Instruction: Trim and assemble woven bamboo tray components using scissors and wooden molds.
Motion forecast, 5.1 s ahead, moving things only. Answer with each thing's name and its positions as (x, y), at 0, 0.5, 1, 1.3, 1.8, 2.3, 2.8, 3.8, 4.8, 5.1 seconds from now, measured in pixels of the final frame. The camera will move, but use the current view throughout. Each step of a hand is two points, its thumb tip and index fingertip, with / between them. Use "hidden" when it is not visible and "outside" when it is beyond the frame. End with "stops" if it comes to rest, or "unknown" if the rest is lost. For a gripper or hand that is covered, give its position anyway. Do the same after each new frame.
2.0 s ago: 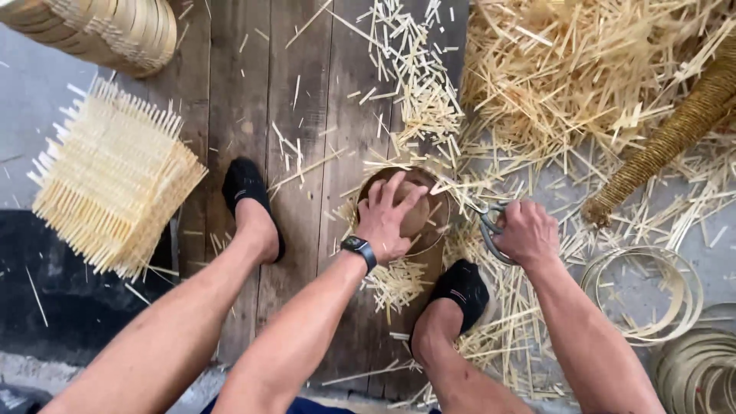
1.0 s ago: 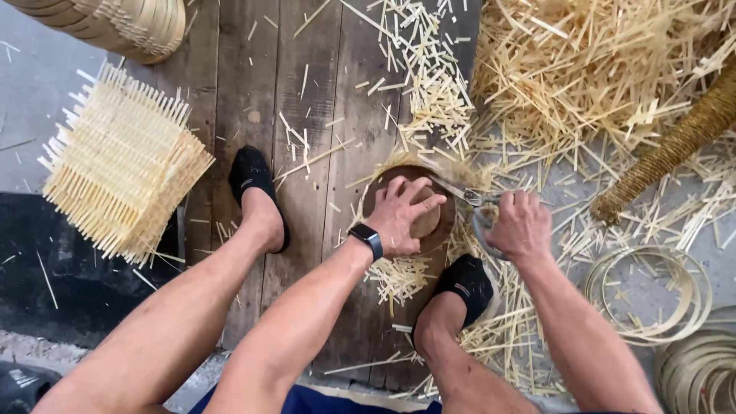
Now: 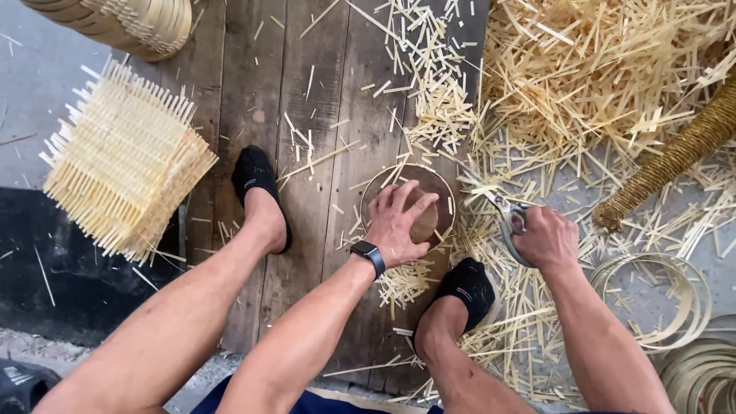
metal scissors: (504, 209) (494, 207) (539, 197) stops
round wooden mold: (408, 210) (406, 216) (418, 231) (422, 221) (422, 229) (420, 212) (457, 215) (480, 222) (418, 193) (415, 184)
round woven bamboo tray: (408, 209) (404, 216) (419, 225) (421, 218) (418, 227) (418, 210) (452, 181) outside stops
woven bamboo mat for a tray: (121, 149) (121, 149) (121, 149) (121, 149) (121, 149) (121, 149) (121, 149) (121, 149) (111, 152) (92, 139)
left hand: (421, 248)/(436, 199) (403, 260)/(435, 224) (423, 188)/(415, 179) (426, 180)/(417, 171) (387, 216)/(383, 211) (392, 231)/(391, 229) (433, 204)/(429, 183) (441, 171)/(435, 202) (157, 178)/(134, 160) (138, 182)/(123, 156)
right hand: (509, 224)/(528, 226) (499, 219)/(519, 224) (456, 221)/(461, 218) (459, 213)/(462, 218) (464, 240)/(461, 243) (449, 242)/(445, 246) (439, 221)/(472, 194) (517, 236)/(499, 213) (477, 208)/(469, 206) (475, 209)/(467, 208)

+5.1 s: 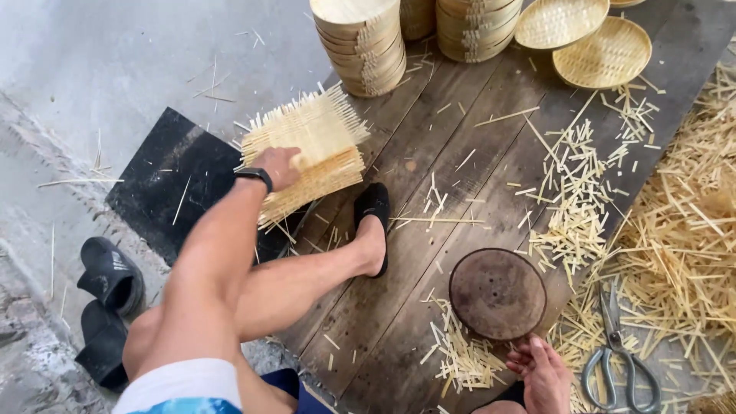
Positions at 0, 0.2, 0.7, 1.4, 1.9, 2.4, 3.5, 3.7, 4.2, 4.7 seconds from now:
woven bamboo mat for a tray: (301, 132) (329, 98) (533, 297) (516, 293) (537, 285) (537, 285) (523, 287) (519, 299) (521, 302) (529, 301)
thin bamboo hoop: hidden hidden hidden hidden outside (729, 400) outside stops
left hand: (297, 172)/(297, 151) (296, 131)/(301, 119) (465, 327)/(482, 318) (457, 274)/(452, 263) (457, 233)/(447, 209) (685, 356)/(719, 319) (479, 266)/(470, 229) (462, 275)/(460, 263) (464, 278)/(462, 264) (470, 242)/(453, 215)
right hand: (537, 342)/(528, 338) (556, 342)/(548, 337) (537, 330)/(542, 324) (560, 339)/(572, 338) outside outside (592, 375)/(613, 370) (551, 334)/(557, 328) (548, 344)/(552, 334) outside

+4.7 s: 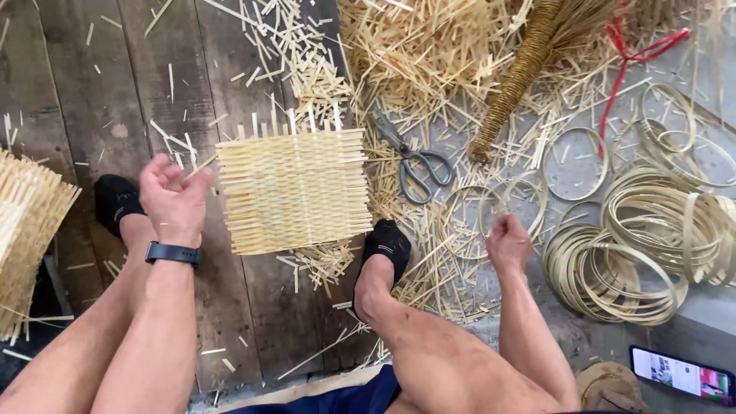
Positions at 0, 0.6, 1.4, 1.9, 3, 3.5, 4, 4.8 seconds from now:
woven bamboo mat for a tray: (294, 189) (294, 189) (294, 189) (294, 189) (303, 192) (303, 192) (303, 202) (306, 212)
thin bamboo hoop: (506, 213) (366, 183) (327, 230) (310, 203) (304, 195) (304, 196) (306, 207) (308, 213)
left hand: (211, 173)/(171, 160) (304, 173)/(336, 170) (285, 140)/(312, 191) (242, 143)/(246, 175) (258, 198)/(252, 191) (258, 199)/(252, 193) (257, 209)/(249, 204) (283, 167)/(287, 161)
right hand: (500, 226)/(499, 224) (432, 186)/(446, 142) (311, 162)/(308, 152) (363, 135)/(372, 166) (348, 188)/(354, 184) (345, 185)/(352, 180) (351, 197)/(355, 192) (309, 260)/(315, 280)

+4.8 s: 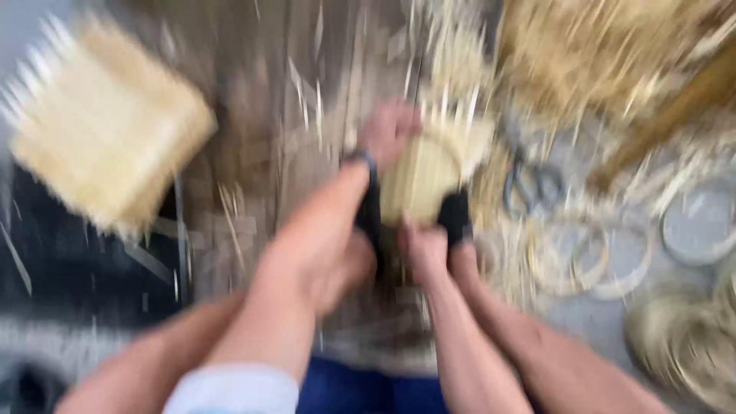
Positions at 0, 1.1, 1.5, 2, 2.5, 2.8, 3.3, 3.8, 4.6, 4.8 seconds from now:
metal scissors: (523, 173) (523, 173) (523, 173) (523, 173) (523, 173) (543, 155) (547, 178) (500, 163) (496, 160) (505, 168)
round wooden mold: hidden hidden hidden hidden hidden (417, 141) (447, 144) (434, 156) (432, 172) (420, 159)
woven bamboo mat for a tray: (422, 175) (425, 178) (417, 184) (416, 184) (478, 153) (450, 148) (512, 130) (476, 144) (465, 160) (460, 145)
thin bamboo hoop: (420, 176) (415, 179) (410, 186) (405, 187) (438, 150) (418, 144) (448, 144) (434, 156) (430, 170) (420, 158)
left hand: (413, 123)/(418, 118) (416, 121)/(420, 124) (414, 127)/(405, 130) (411, 134)/(400, 144) (432, 161)/(427, 143) (401, 200)/(414, 181) (454, 182)/(473, 122) (454, 185)/(436, 125) (421, 214)/(464, 163) (449, 197)/(430, 131)
right hand: (404, 221)/(403, 241) (442, 134)/(454, 125) (432, 130)/(436, 138) (438, 140)/(436, 157) (610, 190)/(617, 200) (530, 199)/(553, 181) (513, 204)/(528, 202) (492, 184)/(515, 179) (492, 182)/(516, 172) (504, 184)/(523, 178)

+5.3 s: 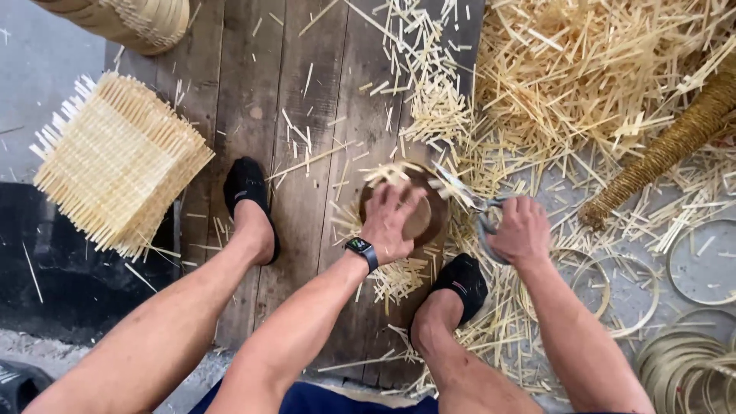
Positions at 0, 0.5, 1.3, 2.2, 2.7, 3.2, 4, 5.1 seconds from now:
metal scissors: (477, 205) (469, 197) (472, 209) (480, 215) (524, 210) stops
round wooden mold: (405, 207) (410, 204) (412, 211) (405, 218) (411, 217) (417, 238) (418, 216) (419, 207)
woven bamboo mat for a tray: (405, 206) (410, 204) (412, 211) (405, 218) (413, 217) (424, 221) (418, 216) (419, 208)
thin bamboo hoop: (405, 206) (410, 204) (412, 211) (405, 218) (413, 217) (424, 221) (418, 216) (419, 208)
left hand: (408, 240)/(419, 187) (424, 235)/(409, 179) (421, 243)/(430, 186) (399, 249)/(433, 202) (386, 191)/(371, 168) (415, 210)/(419, 192) (378, 216)/(370, 211) (389, 226)/(387, 219)
right hand: (483, 219)/(507, 211) (483, 219)/(503, 198) (486, 220)/(503, 200) (498, 227)/(508, 227) (481, 225)/(486, 218) (453, 226)/(453, 209) (454, 233)/(451, 232) (444, 238)/(442, 238)

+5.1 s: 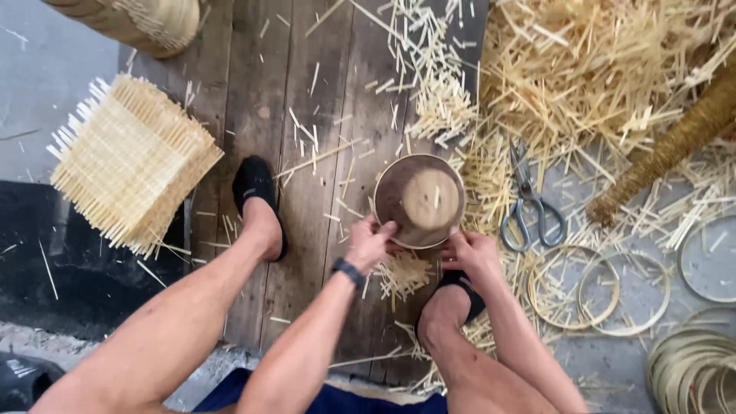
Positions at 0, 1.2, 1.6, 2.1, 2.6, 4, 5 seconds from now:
round wooden mold: (421, 201) (479, 225) (463, 236) (454, 246) (434, 215) hidden hidden
woven bamboo mat for a tray: (420, 201) (377, 184) (366, 188) (291, 68) (284, 45) stops
thin bamboo hoop: (420, 201) (377, 184) (366, 188) (291, 68) (284, 45) stops
square woven bamboo mat: (129, 159) (129, 159) (129, 159) (129, 159) (129, 159) (409, 202) (475, 205)
pale bamboo hoop: (623, 293) (623, 293) (623, 293) (623, 293) (623, 293) (623, 293) (638, 282)
left hand: (391, 221)/(389, 214) (323, 165)/(332, 167) (403, 197)/(379, 171) (277, 119)/(285, 106) (224, 135)/(188, 87) (361, 202)/(354, 196) (461, 166)/(463, 149)
right hand: (446, 231)/(444, 232) (488, 245)/(501, 209) (484, 255)/(468, 234) (510, 246)/(483, 236) (455, 240)/(450, 236) (448, 221)/(453, 204) (591, 271)/(596, 265)

